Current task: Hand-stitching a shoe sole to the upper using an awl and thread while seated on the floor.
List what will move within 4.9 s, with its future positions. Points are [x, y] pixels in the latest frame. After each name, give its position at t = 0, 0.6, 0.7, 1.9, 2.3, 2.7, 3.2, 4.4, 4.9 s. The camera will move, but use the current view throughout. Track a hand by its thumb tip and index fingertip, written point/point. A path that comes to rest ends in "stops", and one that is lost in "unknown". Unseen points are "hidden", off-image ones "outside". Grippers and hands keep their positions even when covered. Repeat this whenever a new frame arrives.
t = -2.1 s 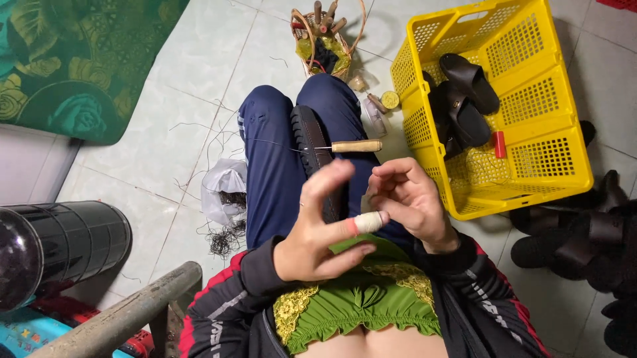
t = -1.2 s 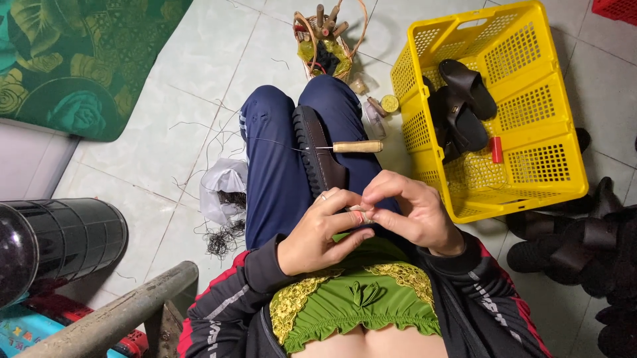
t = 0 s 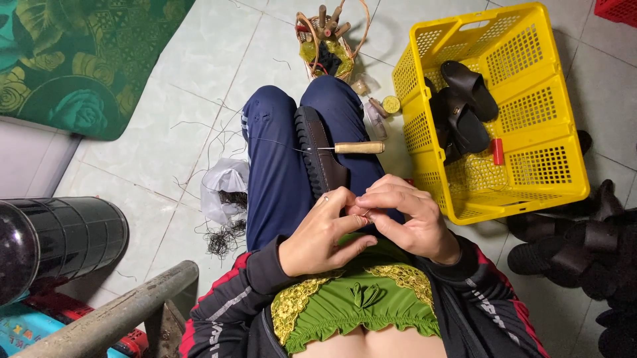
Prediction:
left hand: [375, 240]/[369, 225] [379, 244]/[372, 232] [377, 245]/[373, 230] [334, 178]/[361, 171] [335, 173]/[360, 175] [328, 180]/[355, 172] [340, 189]/[363, 179] [365, 239]/[364, 192] [364, 230]/[364, 198]
right hand: [367, 210]/[359, 204] [367, 211]/[360, 201] [365, 213]/[360, 203] [368, 188]/[360, 200] [348, 196]/[338, 199] [352, 196]/[344, 194] [353, 195]/[345, 201] [340, 210]/[340, 188] [343, 211]/[341, 195]

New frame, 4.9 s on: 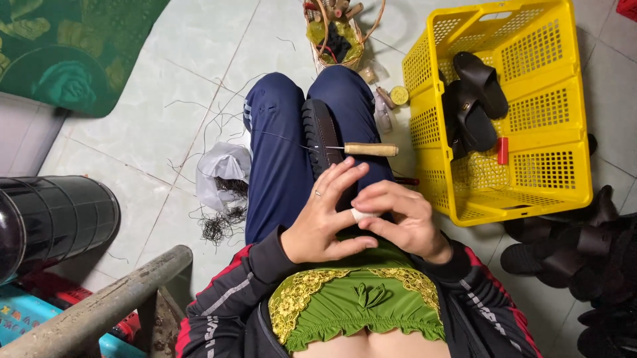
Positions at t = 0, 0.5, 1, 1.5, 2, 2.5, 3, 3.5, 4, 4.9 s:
wooden-handled awl: [369, 149] [369, 149] [369, 149] [390, 154] [382, 161] [392, 163] [388, 172] [456, 151] [406, 184] [384, 160]
brown sandal with partly stitched black sole: [323, 145] [323, 145] [323, 145] [357, 170] [354, 174] [354, 174] [350, 174] [359, 174] [361, 172] [349, 175]
black stitching thread: [291, 141] [291, 141] [291, 141] [317, 160] [340, 177] [341, 177] [361, 185] [373, 179] [370, 179] hidden
left hand: [379, 242]/[380, 209] [383, 243]/[391, 215] [382, 250]/[391, 216] [345, 171]/[351, 160] [339, 188]/[341, 180] [343, 192]/[341, 169] [351, 198]/[359, 192] [359, 196]/[353, 174] [350, 154]/[366, 172] [343, 190]/[343, 150]
right hand: [358, 223]/[356, 206] [366, 226]/[371, 217] [367, 232]/[370, 219] [374, 182]/[372, 172] [369, 193]/[362, 175] [386, 194]/[360, 180] [384, 204]/[372, 191] [437, 175]/[438, 163] [383, 215]/[378, 209] [384, 193]/[360, 179]

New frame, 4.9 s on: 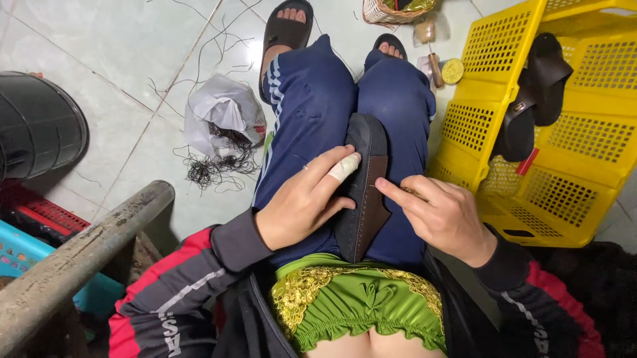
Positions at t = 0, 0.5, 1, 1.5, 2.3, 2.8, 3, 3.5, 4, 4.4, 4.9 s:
wooden-handled awl: [411, 192] [394, 193] [388, 195] [460, 196] [408, 204] [431, 201] [414, 208] [425, 207] [412, 184] [402, 183] [395, 181]
brown sandal with partly stitched black sole: [363, 186] [359, 186] [362, 188] [352, 171] [362, 178] [370, 184] [364, 186] stops
black stitching thread: hidden hidden [346, 196] [358, 199] [378, 204] [386, 202] [383, 197] [394, 202] [415, 200] [406, 199] [410, 196]
left hand: [355, 200]/[355, 156] [359, 201]/[357, 156] [348, 200]/[356, 191] [361, 198]/[376, 168] [368, 214]/[369, 206] [367, 211]/[338, 188] [360, 207]/[366, 213] [320, 38]/[359, 60] [331, 172]/[338, 121] [358, 193]/[350, 137] [360, 202]/[344, 200]
right hand: [405, 194]/[377, 180] [386, 194]/[368, 180] [384, 201]/[381, 181] [446, 196]/[412, 181] [405, 199]/[397, 197] [398, 202]/[406, 158] [399, 206]/[392, 206] [403, 211]/[393, 206] [403, 190]/[380, 172] [408, 187]/[370, 168] [384, 187]/[383, 171]

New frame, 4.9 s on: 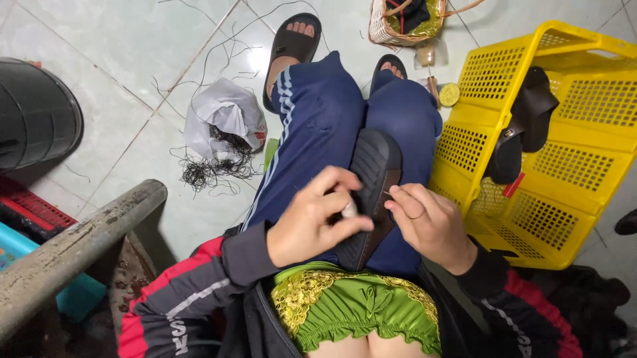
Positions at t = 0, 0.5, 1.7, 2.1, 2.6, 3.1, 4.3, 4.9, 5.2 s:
wooden-handled awl: [398, 198] [422, 206] [407, 204] [557, 212] [414, 231] [424, 205] [402, 194] [393, 187] [401, 196]
brown sandal with partly stitched black sole: [370, 197] [372, 197] [373, 193] [372, 197] [376, 210] [376, 210] [359, 191] [365, 181] [370, 196]
black stitching thread: [416, 214] [416, 212] [381, 198] [435, 188] [381, 213] [356, 177] hidden [359, 188] [362, 180]
left hand: [368, 215]/[351, 213] [372, 200]/[371, 188] [382, 211]/[378, 208] [371, 215]/[355, 174] [369, 168]/[382, 177] [315, 69]/[322, 91] [365, 198]/[360, 156] [360, 211]/[359, 207] [367, 191]/[363, 166]
right hand: [387, 202]/[388, 187] [418, 204]/[396, 187] [405, 203]/[398, 196] [577, 195]/[568, 174] [396, 231]/[391, 224] [405, 212]/[402, 193] [402, 201]/[373, 179] [380, 190]/[385, 176] [387, 197]/[386, 180]

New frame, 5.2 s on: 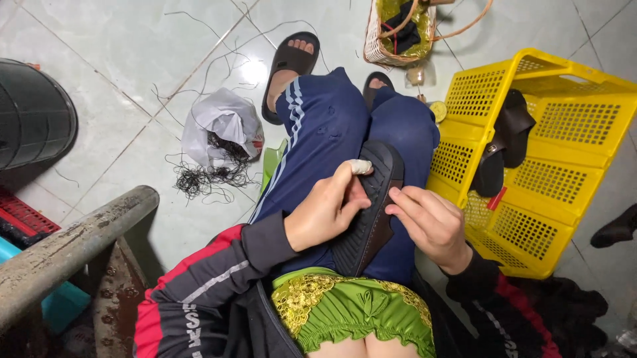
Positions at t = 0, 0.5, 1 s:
wooden-handled awl: [403, 205] [443, 231] hidden
brown sandal with partly stitched black sole: [371, 206] [377, 216] [391, 223]
black stitching thread: [364, 191] [392, 218] [422, 249]
left hand: [370, 202]/[365, 178] [389, 216]/[403, 198] [404, 245]/[401, 242]
right hand: [389, 207]/[388, 191] [437, 232]/[413, 213] [469, 252]/[463, 242]

